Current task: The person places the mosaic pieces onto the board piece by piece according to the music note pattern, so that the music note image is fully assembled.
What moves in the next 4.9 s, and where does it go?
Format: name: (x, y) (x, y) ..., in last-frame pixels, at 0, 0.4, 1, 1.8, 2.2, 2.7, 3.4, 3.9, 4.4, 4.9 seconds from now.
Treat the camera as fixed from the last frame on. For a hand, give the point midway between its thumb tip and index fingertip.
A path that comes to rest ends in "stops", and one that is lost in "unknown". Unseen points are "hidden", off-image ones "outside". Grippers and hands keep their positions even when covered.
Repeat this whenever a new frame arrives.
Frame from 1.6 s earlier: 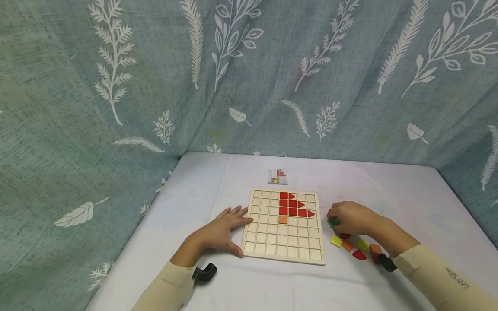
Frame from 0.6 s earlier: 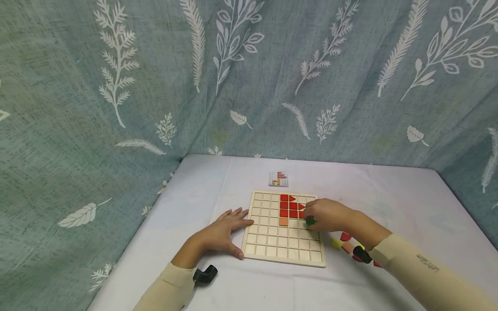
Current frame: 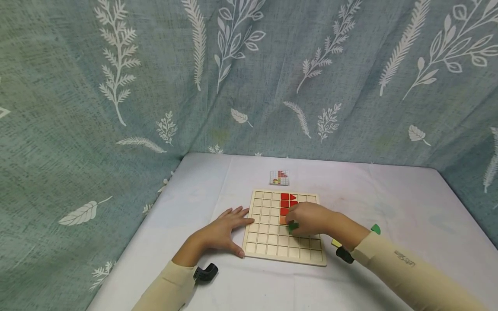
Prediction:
right hand: (281, 229) (276, 231) (271, 231) (273, 232) (280, 231) (296, 233) (321, 230) (332, 240) stops

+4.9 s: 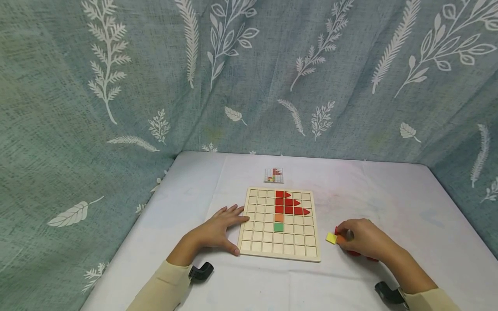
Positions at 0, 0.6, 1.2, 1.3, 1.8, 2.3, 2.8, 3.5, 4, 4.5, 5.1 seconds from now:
orange square tile: (341, 240) (329, 236) (307, 238) (303, 238) (285, 236) (280, 238) stops
right hand: (326, 239) (314, 236) (292, 239) (288, 238) (272, 236) (268, 238) (266, 240) (266, 239) (266, 240) (268, 239) (293, 234)

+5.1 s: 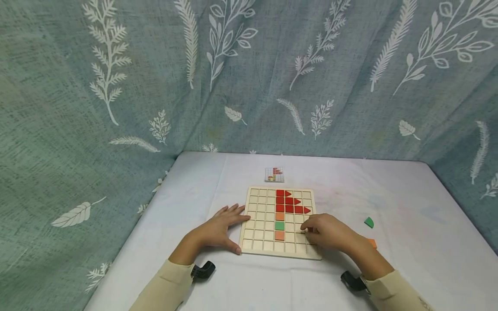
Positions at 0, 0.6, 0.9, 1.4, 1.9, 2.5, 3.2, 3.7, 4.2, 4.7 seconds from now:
red quarter-circle tile: (339, 228) (339, 228) (339, 228) (339, 228) (341, 224) (343, 225) (329, 225) (305, 234) (290, 238) (286, 243)
right hand: (294, 232) (318, 227) (326, 227) (331, 229) (330, 228) (332, 227) (316, 227) (293, 236) (279, 241) (275, 246)

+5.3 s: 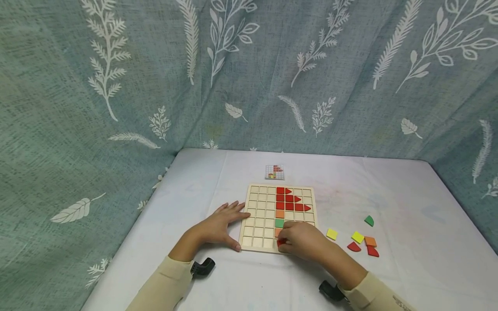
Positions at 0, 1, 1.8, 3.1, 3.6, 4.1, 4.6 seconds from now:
right hand: (271, 245) (270, 243) (266, 244) (296, 242) (318, 235) (346, 230) (342, 249)

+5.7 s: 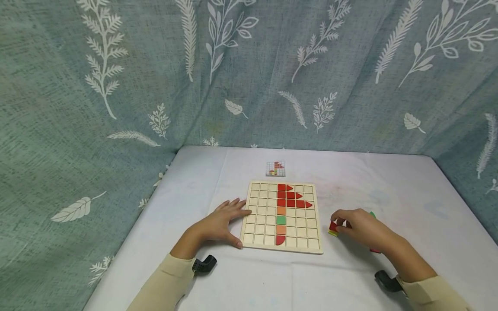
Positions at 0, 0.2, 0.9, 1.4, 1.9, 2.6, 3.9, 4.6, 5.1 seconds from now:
red quarter-circle tile: (333, 227) (326, 225) (306, 218) (283, 221) (276, 216) (270, 219) stops
right hand: (323, 225) (316, 223) (296, 218) (275, 219) (266, 215) (261, 216) (259, 220) stops

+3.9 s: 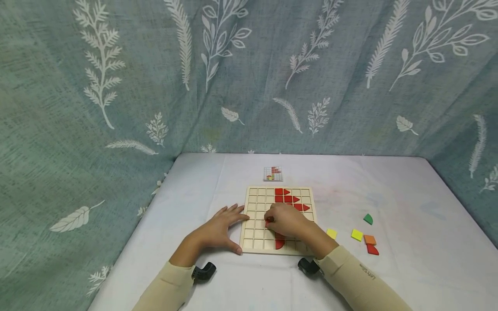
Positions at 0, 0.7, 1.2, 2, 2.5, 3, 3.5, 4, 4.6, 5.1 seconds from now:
yellow square tile: (331, 233) (331, 233) (331, 233) (331, 233) (331, 233) (331, 233) (315, 224) (291, 224) (272, 232) (267, 234)
right hand: (256, 224) (260, 226) (260, 225) (297, 217) (320, 222) (319, 234) (302, 225) (279, 225) (260, 233) (256, 236)

